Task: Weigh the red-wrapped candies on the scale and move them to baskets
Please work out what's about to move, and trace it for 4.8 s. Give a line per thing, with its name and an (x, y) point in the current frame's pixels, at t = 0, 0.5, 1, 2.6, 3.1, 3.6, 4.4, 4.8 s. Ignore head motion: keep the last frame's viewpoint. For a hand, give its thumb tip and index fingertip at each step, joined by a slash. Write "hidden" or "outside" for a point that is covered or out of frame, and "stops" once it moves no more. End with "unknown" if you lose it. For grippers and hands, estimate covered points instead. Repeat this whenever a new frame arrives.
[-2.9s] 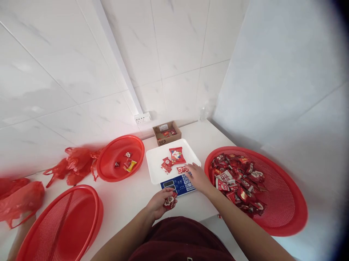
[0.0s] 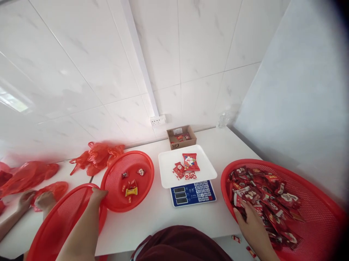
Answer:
red plastic mesh basket: hidden hidden (98, 169) (133, 166) stops
red plastic bag: (116, 153) (116, 153) (116, 153) (146, 133) (118, 144) (107, 147) stops

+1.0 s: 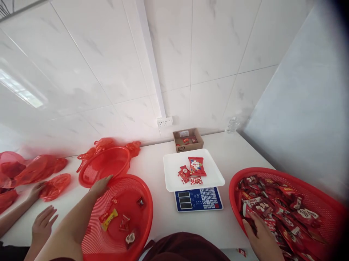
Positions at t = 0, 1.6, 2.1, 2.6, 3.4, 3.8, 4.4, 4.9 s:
red plastic mesh basket: (105, 167) (138, 166) stops
red plastic bag: (133, 148) (153, 133) (124, 143) (113, 145) stops
small red candy with white circle: (185, 171) (185, 171) (185, 171) (185, 171) (185, 171) (185, 171) (180, 167) (145, 158)
small red candy with white lettering: (183, 177) (183, 177) (183, 177) (183, 177) (183, 177) (183, 177) (179, 174) (138, 173)
left hand: (109, 182)/(109, 177) (153, 138)/(151, 135) (131, 156)/(127, 151) (145, 163)/(142, 156) (131, 154)/(126, 149) (182, 177)/(182, 165) (180, 170)/(177, 168) (180, 172)/(182, 168)

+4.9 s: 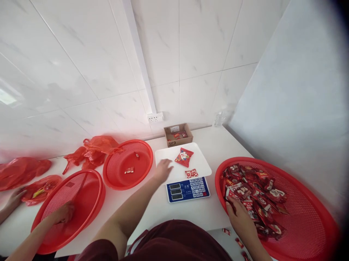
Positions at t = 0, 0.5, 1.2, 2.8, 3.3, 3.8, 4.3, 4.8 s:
large red snack packet with cartoon print: (184, 157) (187, 153) (132, 160) stops
red and white patterned candy packet: (191, 173) (190, 160) hidden (140, 164) stops
small dark red candy: hidden hidden hidden hidden (218, 182) (184, 164) stops
red candy packet: hidden hidden hidden hidden (225, 186) (212, 189) (203, 202) (202, 198)
red candy with white label: hidden hidden hidden hidden hidden (206, 176) (194, 185) (181, 184)
red candy packet with gold lettering: hidden hidden hidden hidden hidden (211, 183) (198, 192) (187, 191)
left hand: (171, 166)/(173, 162) (191, 163)/(194, 158) (151, 165)/(146, 158) (195, 187)/(195, 178) (223, 185)/(221, 185) (191, 170)/(185, 167) (198, 185)/(198, 185) (186, 185)/(186, 184)

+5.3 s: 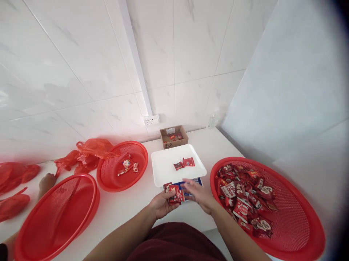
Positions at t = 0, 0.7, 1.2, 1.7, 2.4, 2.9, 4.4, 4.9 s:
plain red square packet: hidden hidden hidden hidden (230, 188) (198, 165) (190, 171) (190, 171)
red candy with white label: (170, 189) (173, 194) (175, 194) (177, 195) (176, 196) (175, 195) (174, 177) (174, 177)
red candy packet with gold lettering: (177, 194) (177, 202) (180, 202) (182, 203) (180, 203) (179, 203) (197, 213) (194, 213)
left hand: (176, 191)/(176, 190) (178, 195)/(177, 196) (181, 196)/(181, 197) (182, 196)/(182, 197) (181, 197)/(180, 198) (181, 200)/(180, 198) (176, 195)/(175, 196) (190, 219)/(188, 223)
right hand: (184, 182)/(183, 178) (222, 191)/(220, 187) (232, 191)/(231, 187) (221, 190)/(224, 181) (226, 189)/(223, 182) (202, 173)/(201, 166) (200, 208)/(199, 210) (196, 209)/(193, 210)

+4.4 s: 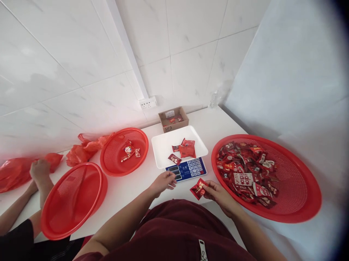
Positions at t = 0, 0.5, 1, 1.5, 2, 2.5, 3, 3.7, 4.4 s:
red plastic mesh basket: (73, 200) (73, 200) (73, 200) (73, 200) (73, 200) (73, 200) (71, 201) (99, 153) (119, 151)
red plastic mesh basket: (124, 152) (124, 152) (124, 152) (124, 152) (124, 152) (124, 152) (128, 161) (69, 210) (69, 210)
red candy packet with gold lettering: (198, 189) (195, 189) (223, 178) stops
left hand: (177, 175)/(177, 176) (192, 194)/(190, 197) (176, 166)/(177, 163) (180, 154)/(180, 149) (193, 154)/(191, 143) (140, 146)/(132, 140) (111, 174)/(100, 169) (98, 177)/(107, 171) (142, 155)/(140, 152)
right hand: (201, 184)/(200, 186) (197, 185)/(194, 186) (223, 174)/(224, 172) stops

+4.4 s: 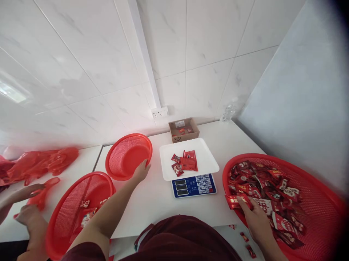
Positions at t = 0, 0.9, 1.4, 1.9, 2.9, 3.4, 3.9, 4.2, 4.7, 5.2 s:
small dark red candy: (176, 158) (163, 155) (144, 165) stops
red candy packet: (190, 154) (190, 154) (190, 154) (189, 161) (142, 161) stops
plain red square packet: (189, 164) (189, 164) (189, 164) (190, 166) (143, 164) stops
red candy with white label: (177, 169) (164, 156) (149, 158) stops
red candy packet with gold lettering: (235, 202) (236, 202) (236, 201) (236, 201) (179, 157) stops
handful of red candy packets: hidden hidden hidden hidden hidden hidden hidden (240, 182) (257, 184) (233, 206)
left hand: (149, 163)/(148, 159) (169, 160)/(169, 156) (188, 165)/(184, 151) (192, 166)/(188, 157) (156, 163)/(152, 158) (170, 167)/(168, 161) (179, 177)/(179, 171) (180, 178)/(180, 173) (181, 181)/(182, 177) (215, 186)/(215, 184)
right hand: (238, 196)/(238, 196) (239, 196)/(239, 197) (239, 196)/(239, 196) (240, 196)/(239, 196) (220, 168)/(223, 160) (237, 189)/(246, 179) (247, 186)/(245, 183) (238, 183)/(243, 179) (253, 184)/(251, 176) (227, 190)/(226, 184)

